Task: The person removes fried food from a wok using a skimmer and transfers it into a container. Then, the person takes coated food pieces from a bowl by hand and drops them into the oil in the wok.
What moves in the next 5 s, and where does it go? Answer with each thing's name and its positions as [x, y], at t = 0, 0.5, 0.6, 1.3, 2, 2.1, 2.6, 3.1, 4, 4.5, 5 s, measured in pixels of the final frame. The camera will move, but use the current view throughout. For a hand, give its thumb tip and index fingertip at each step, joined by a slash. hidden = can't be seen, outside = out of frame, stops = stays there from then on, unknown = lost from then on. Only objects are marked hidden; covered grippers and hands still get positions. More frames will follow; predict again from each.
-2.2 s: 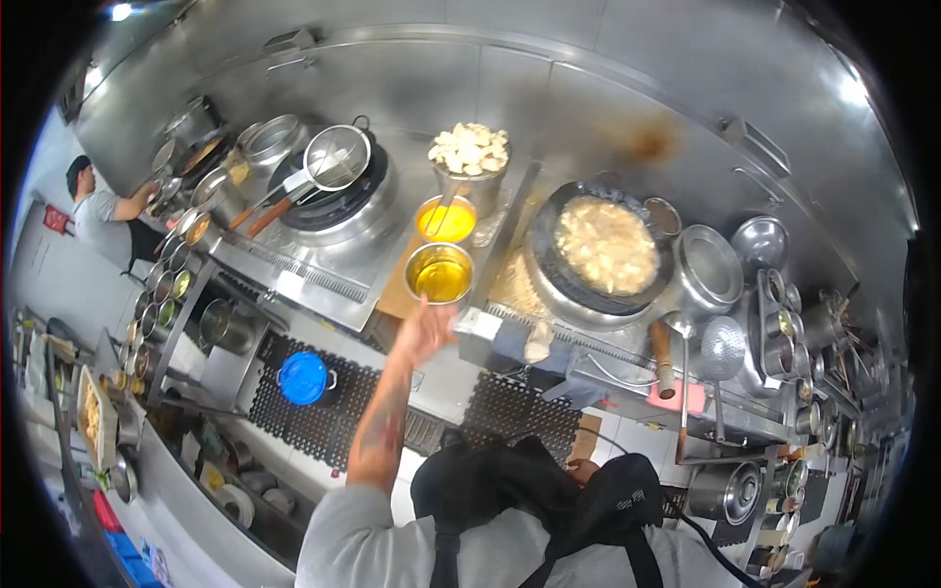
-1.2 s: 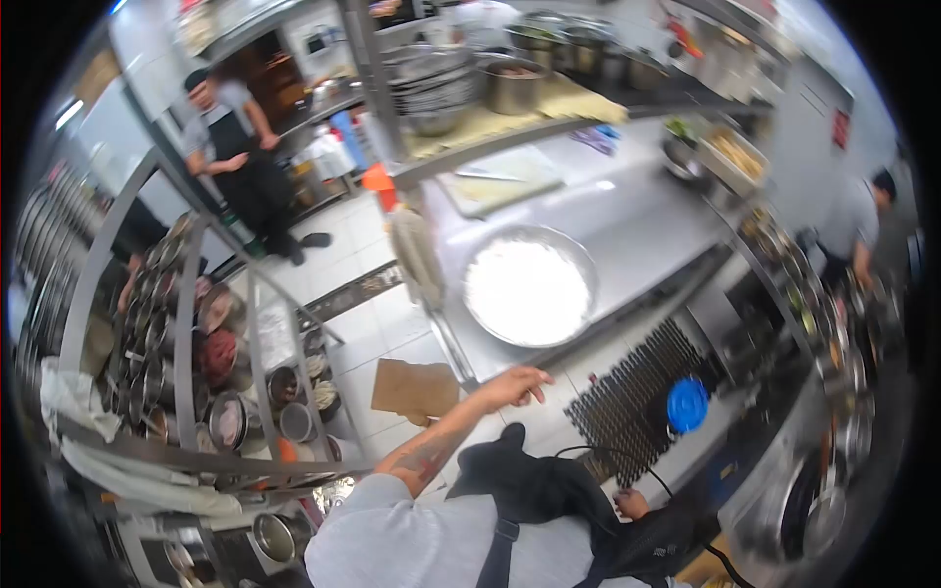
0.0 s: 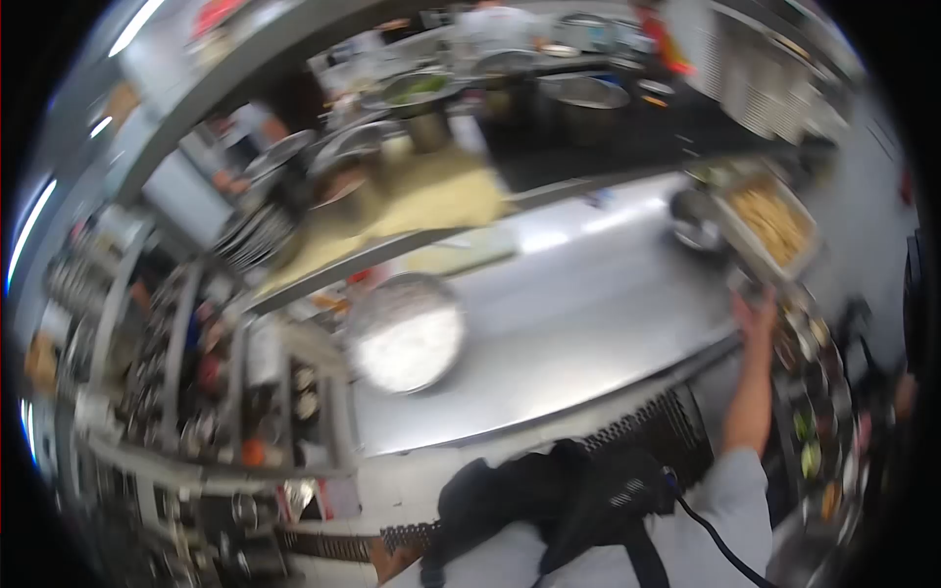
white plastic container of fried food: [769, 225] [765, 220] [766, 221] [702, 264] [544, 347] stops
left hand: [417, 527]/[411, 522] [414, 525]/[402, 509] [404, 506]/[401, 504] [393, 493]/[397, 498] [357, 407]/[369, 411] [396, 456]/[406, 461] [411, 496]/[406, 490] [389, 556]/[396, 553] [391, 479]/[390, 476] [416, 521]/[419, 514] [411, 502]/[415, 493]
right hand: [770, 283]/[745, 282] [781, 254]/[760, 253] [779, 252]/[767, 250] [726, 337]/[720, 323] [537, 488]/[543, 480] [514, 531]/[540, 520] outside unknown

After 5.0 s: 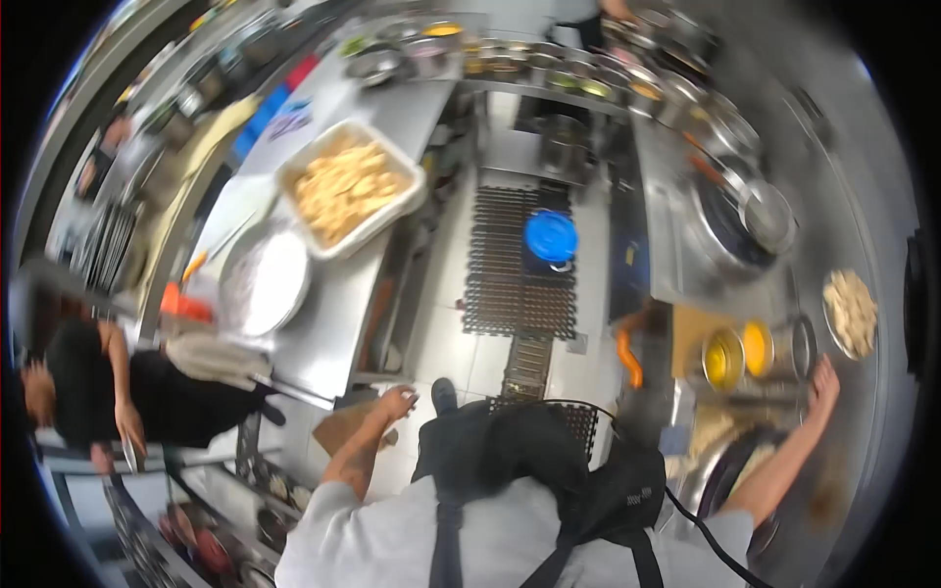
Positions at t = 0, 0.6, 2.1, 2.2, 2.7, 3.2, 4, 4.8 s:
wire mesh skimmer: [847, 323] [431, 121] [541, 199] [638, 229] [792, 472] [762, 495] [804, 463] [738, 517]
long metal ladle with wooden handle: [664, 586] [664, 586] [664, 586] [664, 586] [664, 586] outside [759, 544] [721, 552]
left hand: [418, 394]/[413, 391] [370, 368]/[372, 356] [472, 366]/[502, 374] [540, 394]/[557, 404] [731, 469]/[720, 474] [747, 461]/[737, 467] [795, 435]/[791, 427] [727, 484]/[724, 487]
right hand: [825, 362]/[821, 351] [515, 181]/[494, 184] [519, 304]/[520, 294] [567, 345]/[570, 325] outside outside outside outside/[665, 587]

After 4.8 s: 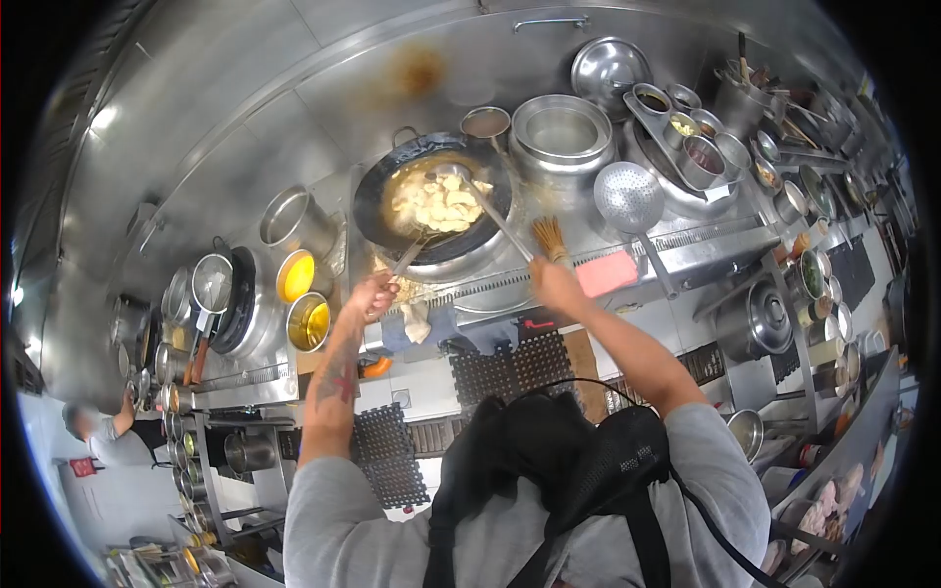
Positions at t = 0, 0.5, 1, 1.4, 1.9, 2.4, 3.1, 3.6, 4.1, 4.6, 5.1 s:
wire mesh skimmer: [434, 215] [419, 178] [412, 191] [294, 202] [277, 225] [277, 225] [277, 225] [277, 225] [277, 225] [277, 225] [272, 212]
long metal ladle with wooden handle: [482, 203] [479, 156] [581, 225] [575, 238] [571, 230] stops
left hand: [389, 276]/[396, 274] [388, 267]/[393, 267] [387, 275]/[395, 270] [289, 268]/[295, 265] [302, 343]/[331, 335] [481, 575]/[494, 573] [603, 471]/[598, 475] outside outside [417, 535]/[423, 534] [418, 530]/[422, 532]
right hand: [539, 273]/[538, 262] [547, 235]/[547, 220] [625, 318]/[631, 306] [607, 318]/[622, 287] [464, 327]/[462, 311] [410, 398]/[410, 395] [444, 395]/[446, 393] [405, 421]/[408, 418] [404, 442]/[405, 434] [302, 274]/[303, 291] [286, 242]/[283, 243]

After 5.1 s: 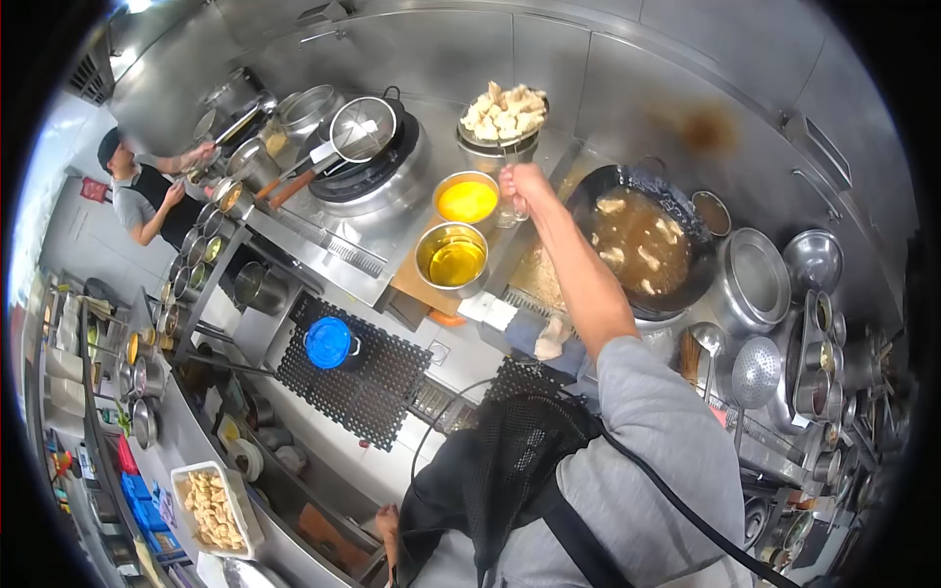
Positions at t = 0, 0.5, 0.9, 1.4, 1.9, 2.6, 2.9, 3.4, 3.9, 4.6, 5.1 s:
wire mesh skimmer: [504, 125] [502, 123] [502, 130] [371, 101] [167, 499] [168, 516] [160, 501] [447, 367] [625, 197] [679, 249] [708, 302]
long metal ladle with wooden handle: [709, 360] [709, 360] [709, 360] [709, 360] [709, 360] [709, 360] [709, 360] [709, 360] [709, 360] [721, 358] [746, 343]
left hand: [390, 499]/[389, 500] [397, 507]/[394, 508] [406, 513]/[402, 513] [422, 540]/[419, 542] [376, 587]/[374, 583] outside [319, 586]/[311, 574] [437, 449]/[466, 440] [561, 238]/[554, 238] [591, 252]/[595, 257] [617, 279]/[622, 288]
right hand: [507, 170]/[504, 169] [515, 174]/[511, 174] [521, 177]/[514, 177] [449, 146]/[442, 159] [208, 465]/[212, 475] [204, 490]/[210, 491] [205, 474]/[205, 481] [433, 411]/[430, 402] [709, 439]/[722, 427] [701, 454]/[701, 456] [721, 447]/[717, 453]

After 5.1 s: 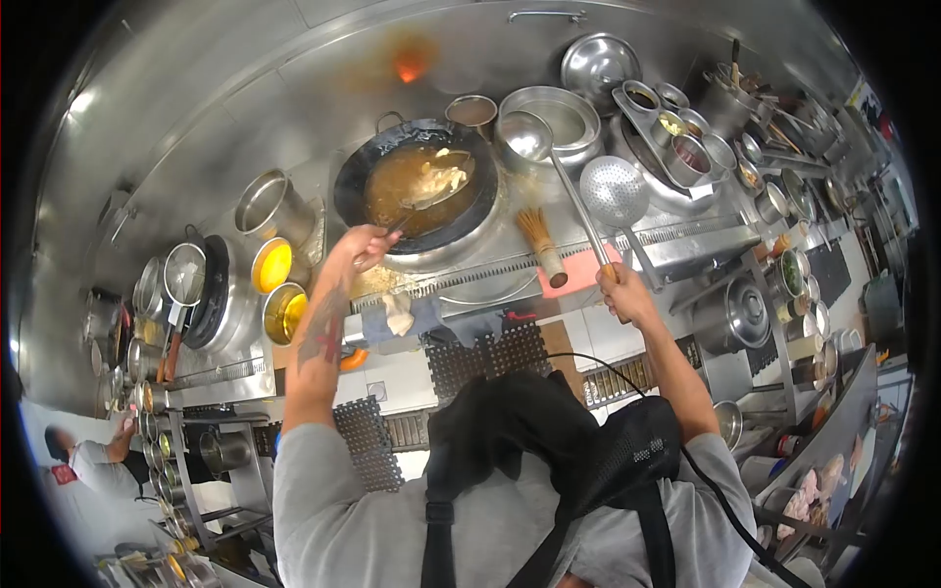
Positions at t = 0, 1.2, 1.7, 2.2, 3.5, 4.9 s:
wire mesh skimmer: [435, 184] [390, 193] [312, 133] [261, 187] [261, 198] [261, 198]
long metal ladle with wooden handle: [562, 176] [427, 197] [484, 143] [518, 182] outside [594, 254]
left hand: [385, 232]/[398, 234] [374, 270]/[383, 268] [300, 195]/[298, 199] [262, 245]/[273, 243] outside [502, 416]/[505, 429]
right hand: [598, 275]/[603, 282] [465, 202]/[459, 217] [564, 223]/[551, 229] [602, 260]/[592, 265] outside [608, 356]/[607, 380]

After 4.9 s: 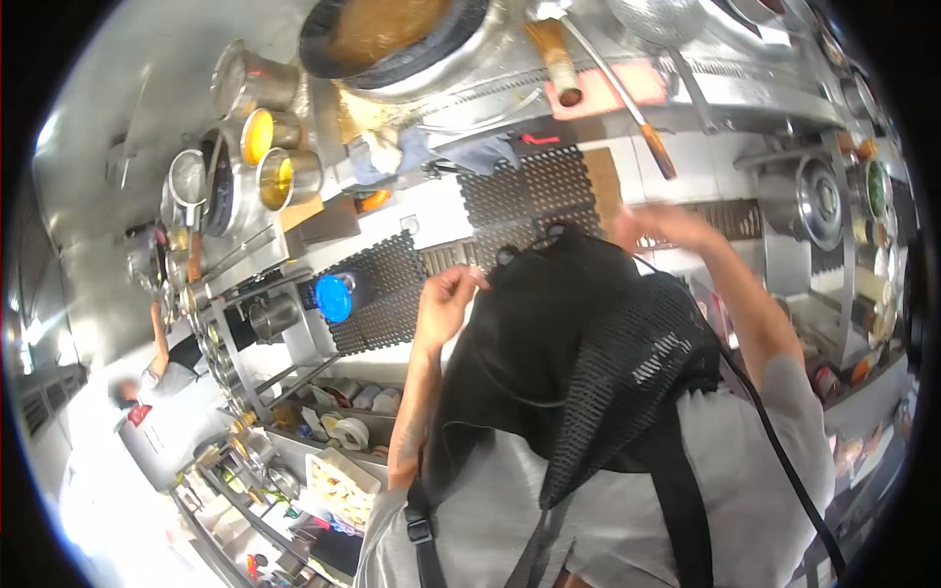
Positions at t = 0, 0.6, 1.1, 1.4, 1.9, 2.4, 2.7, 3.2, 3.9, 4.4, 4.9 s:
large steel bowl of flour-coated food: [412, 530] [412, 530] [412, 530] [412, 530] [412, 530] [412, 530] [412, 530] [412, 530] [412, 530] [412, 523] [411, 446]
left hand: [476, 273]/[483, 289] [608, 334]/[635, 284] [635, 380]/[670, 331] [635, 376]/[669, 328] [630, 363]/[669, 310] [363, 451]/[374, 416] [374, 509]/[378, 478] [358, 518]/[359, 498] [398, 507]/[395, 495] [428, 515]/[425, 508] [451, 462]/[451, 458]
right hand: [625, 206]/[624, 238] [678, 254]/[622, 296] [693, 246]/[643, 290] [690, 240]/[642, 285] [686, 211]/[632, 262] [476, 214]/[491, 229] [425, 209]/[443, 215] [471, 342]/[473, 331] [453, 338]/[460, 335] [483, 303]/[482, 296] [489, 217]/[493, 218]

